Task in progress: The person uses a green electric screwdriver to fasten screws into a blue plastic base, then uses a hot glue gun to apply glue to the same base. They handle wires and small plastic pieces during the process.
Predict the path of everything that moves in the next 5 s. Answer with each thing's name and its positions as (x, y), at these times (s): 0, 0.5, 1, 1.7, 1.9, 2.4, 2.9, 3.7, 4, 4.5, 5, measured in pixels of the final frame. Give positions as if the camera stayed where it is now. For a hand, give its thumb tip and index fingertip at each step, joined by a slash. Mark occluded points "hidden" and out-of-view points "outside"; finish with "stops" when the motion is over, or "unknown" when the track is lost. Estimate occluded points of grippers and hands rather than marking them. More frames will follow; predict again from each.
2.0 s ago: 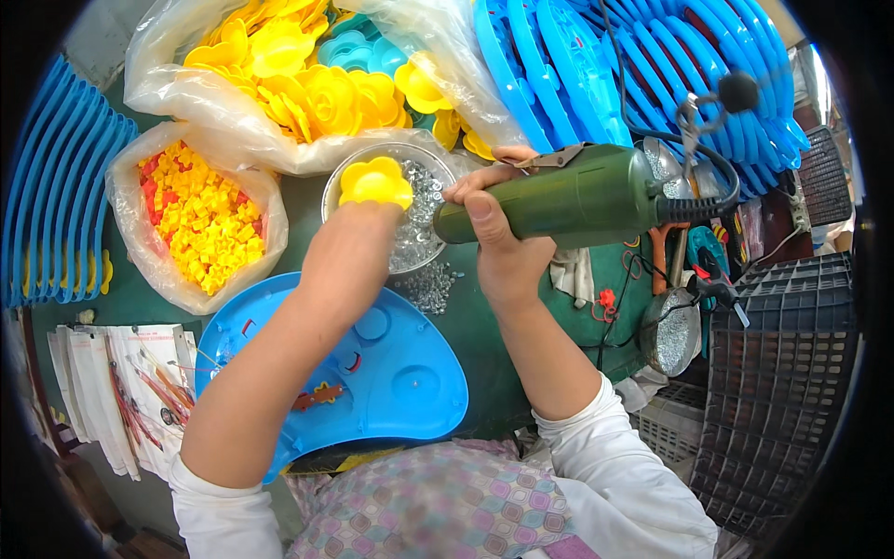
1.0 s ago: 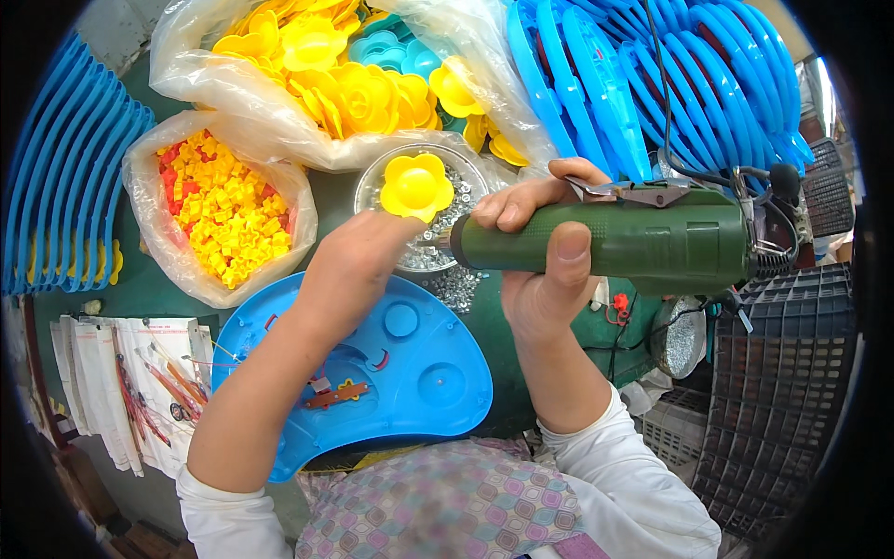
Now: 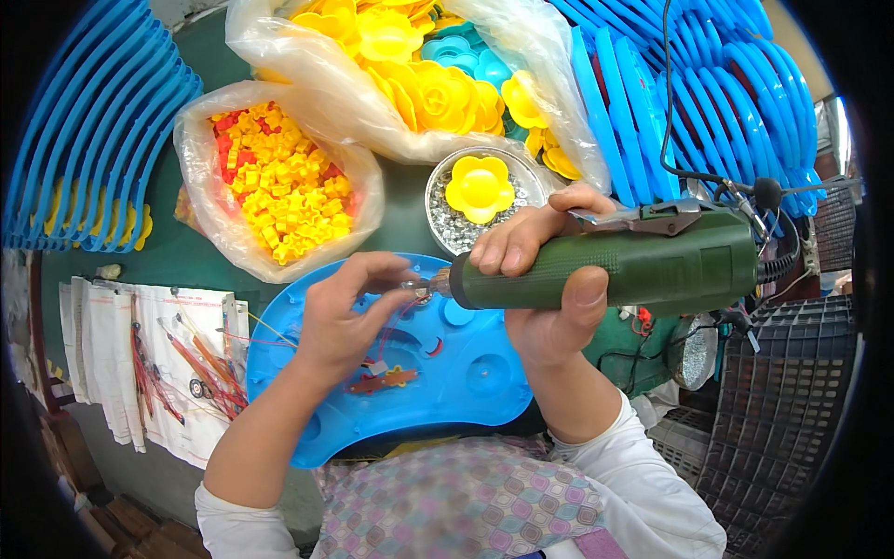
green electric screwdriver: (608, 266) (613, 267) (593, 236) (575, 256) (567, 260) (570, 266) (575, 273) (556, 253) (548, 251) (584, 246) (632, 285)
left hand: (408, 296)/(401, 265) (411, 305)/(406, 289) (415, 305)/(410, 288) (405, 314)/(403, 282) (398, 313)/(401, 276) (398, 315)/(410, 273) (395, 315)/(389, 283) (403, 308)/(398, 294) (404, 307)/(399, 293) (410, 318)/(411, 289) (407, 340)/(422, 304)
right hand: (607, 284)/(553, 186) (573, 279)/(550, 196) (501, 263)/(503, 193) (522, 292)/(486, 180) (508, 300)/(479, 182) (508, 307)/(475, 193) (497, 305)/(486, 202) (492, 281)/(478, 197) (470, 286)/(463, 199) (541, 267)/(509, 178) (626, 299)/(598, 204)

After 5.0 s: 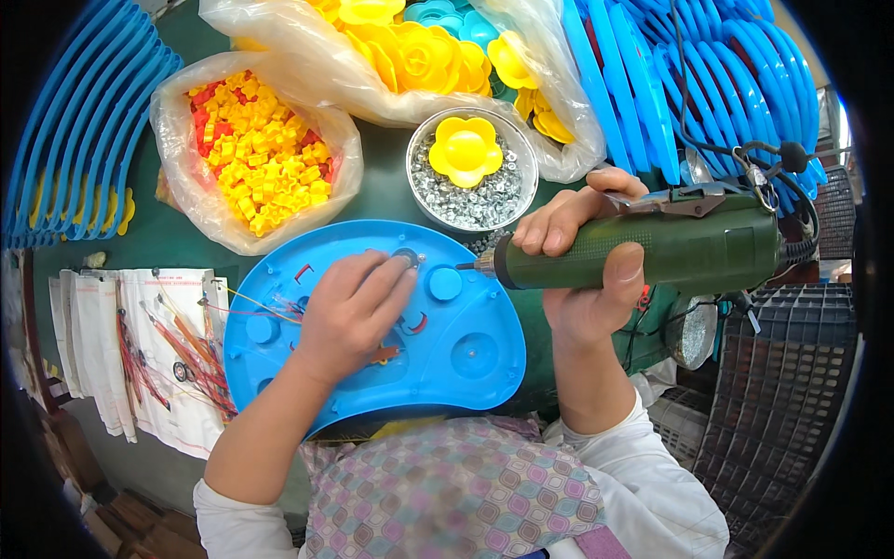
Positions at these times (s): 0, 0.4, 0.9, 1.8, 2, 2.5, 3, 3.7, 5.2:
green electric screwdriver: (636, 247) (600, 231) (602, 194) (639, 185) (651, 166) stops
left hand: (393, 312)/(408, 273) (400, 302)/(413, 275) (398, 305)/(410, 275) (277, 327)/(281, 292) (277, 326)/(265, 303) (309, 346)/(294, 329) (315, 336)/(320, 318) (316, 341)/(293, 320) (345, 316)/(340, 287)
right hand: (630, 262)/(595, 160) (540, 242)/(522, 155) (527, 226)/(480, 121) (626, 211)/(685, 197) (375, 339)/(365, 311) (348, 353)/(358, 339) (340, 314)/(313, 311) (328, 311)/(317, 306) (384, 284)/(370, 271)

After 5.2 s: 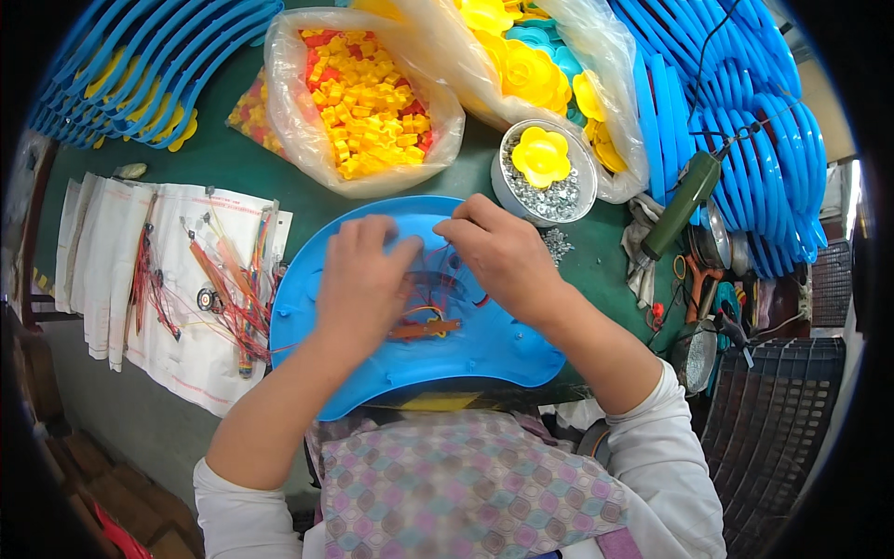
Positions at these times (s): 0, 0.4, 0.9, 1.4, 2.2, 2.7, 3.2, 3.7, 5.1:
orange circuit board with wires and speaker: (425, 328) (423, 326) (426, 324) (438, 310) hidden hidden hidden hidden hidden
yellow plastic flower: (541, 155) (541, 155) (541, 155) (541, 155) (541, 155) (533, 156) (480, 160) (308, 323) (419, 387)
teal plastic flower: hidden hidden hidden hidden hidden hidden (558, 41) (590, 59) (578, 360)
left hand: (403, 280)/(410, 249) (401, 278)/(412, 244) (401, 289)/(408, 240) (291, 333)/(269, 276) unknown
right hand: (452, 255)/(446, 237) (465, 266)/(468, 259) (482, 286)/(463, 265) (563, 260)/(557, 243) (539, 182)/(511, 151) (520, 174)/(541, 155) (559, 77)/(556, 69) (598, 76)/(596, 67) (786, 277)/(801, 259)

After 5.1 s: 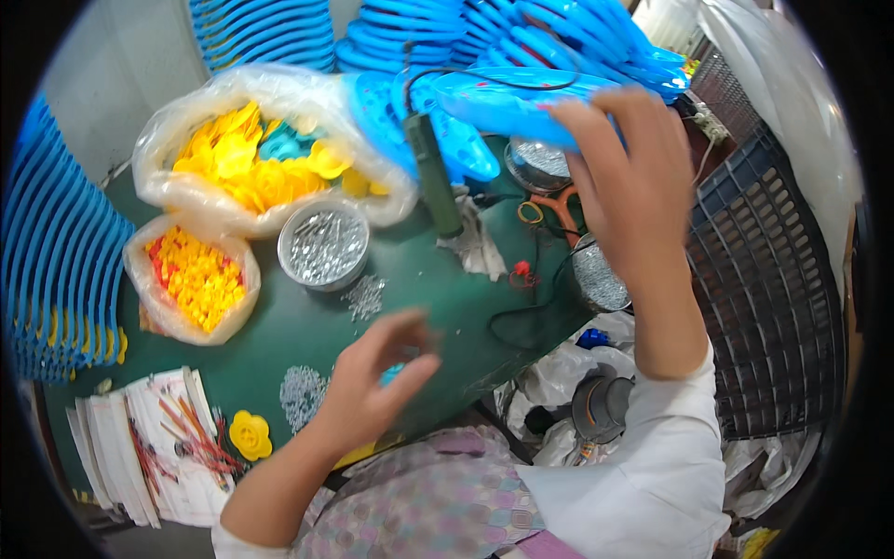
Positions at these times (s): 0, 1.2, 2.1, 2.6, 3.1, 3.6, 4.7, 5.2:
blue plastic base: (524, 101) (318, 357) (305, 359) (299, 361) (288, 364) stops
left hand: (424, 364)/(421, 312) (252, 437)/(228, 415) (250, 428)/(226, 413) (268, 417)/(232, 400) (304, 418)/(282, 401) (235, 300)/(228, 293) (305, 401)/(300, 391) (328, 437)/(308, 402)
right hand: (574, 144)/(559, 111) (413, 342)/(412, 311) (410, 344)/(410, 305) (415, 340)/(399, 275) (281, 278)/(277, 270) (267, 259)/(264, 253) (324, 383)/(314, 378) (334, 392)/(329, 385)

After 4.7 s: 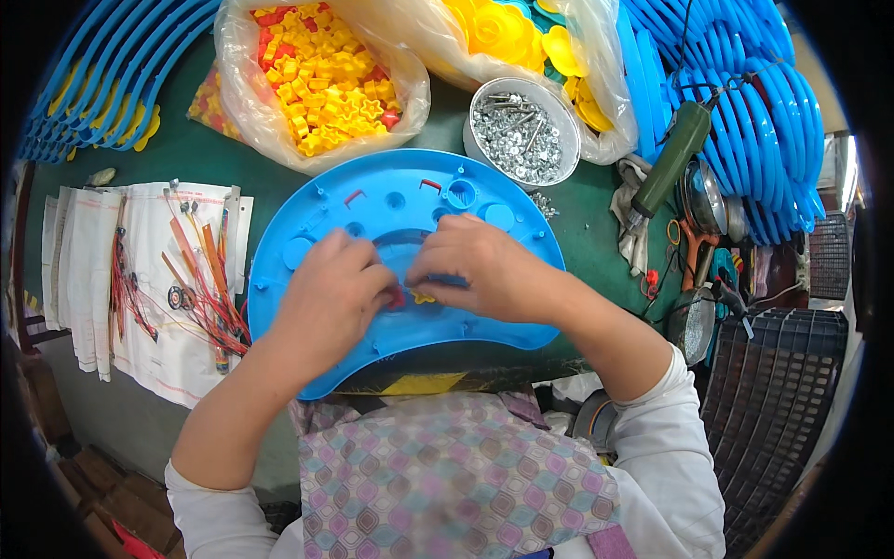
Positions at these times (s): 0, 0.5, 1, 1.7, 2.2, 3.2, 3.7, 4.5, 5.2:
green electric screwdriver: (672, 158) (672, 158) (672, 158) (672, 158) (672, 158) (672, 158) (692, 159) (582, 355) (596, 404)
left hand: (385, 302)/(387, 288) (394, 356)/(394, 306) (375, 336)/(369, 319) (412, 340)/(403, 343) (420, 355)/(413, 358) (380, 290)/(379, 278) (369, 292)/(372, 282) (384, 335)/(380, 325) (416, 359)/(412, 348)
right hand: (427, 292)/(417, 281) (430, 306)/(433, 297) (432, 349)/(429, 337) (463, 315)/(456, 301) (427, 281)/(423, 273) (643, 151)/(674, 145) (682, 162)/(689, 150) (553, 458)/(499, 287) (616, 478)/(551, 323)

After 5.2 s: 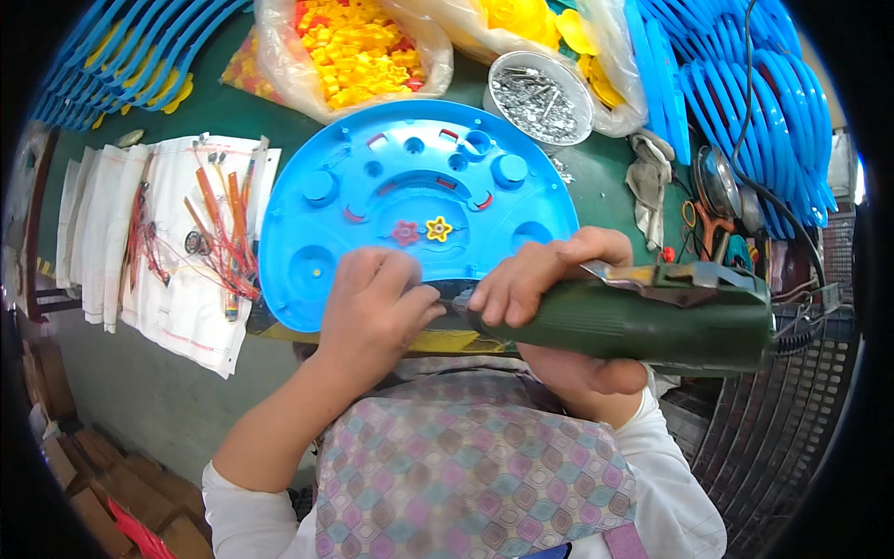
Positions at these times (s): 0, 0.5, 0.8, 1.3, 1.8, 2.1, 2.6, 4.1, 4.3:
green electric screwdriver: (622, 316) (530, 389) (545, 338) (495, 340) (509, 328) (516, 335) (570, 340) (702, 251) (705, 241)
orange circuit board with wires and speaker: hidden (135, 231) (135, 231) (143, 240) (124, 245) (110, 283) (116, 223) (207, 158) (262, 184)
left hand: (430, 315)/(428, 299) (383, 306)/(361, 268) (152, 262)/(149, 264) (176, 262)/(179, 273) (109, 285)/(110, 273) (101, 304)/(99, 293) (98, 239)/(99, 210) (232, 176)/(245, 157) (287, 219)/(281, 193)
right hand: (648, 415)/(570, 237) (665, 449)/(584, 225) (679, 390)/(589, 191) (666, 370)/(562, 181) (667, 362)/(563, 181) (666, 360)/(561, 185) (683, 369)/(583, 194) (745, 358)/(648, 183) (752, 350)/(654, 173)

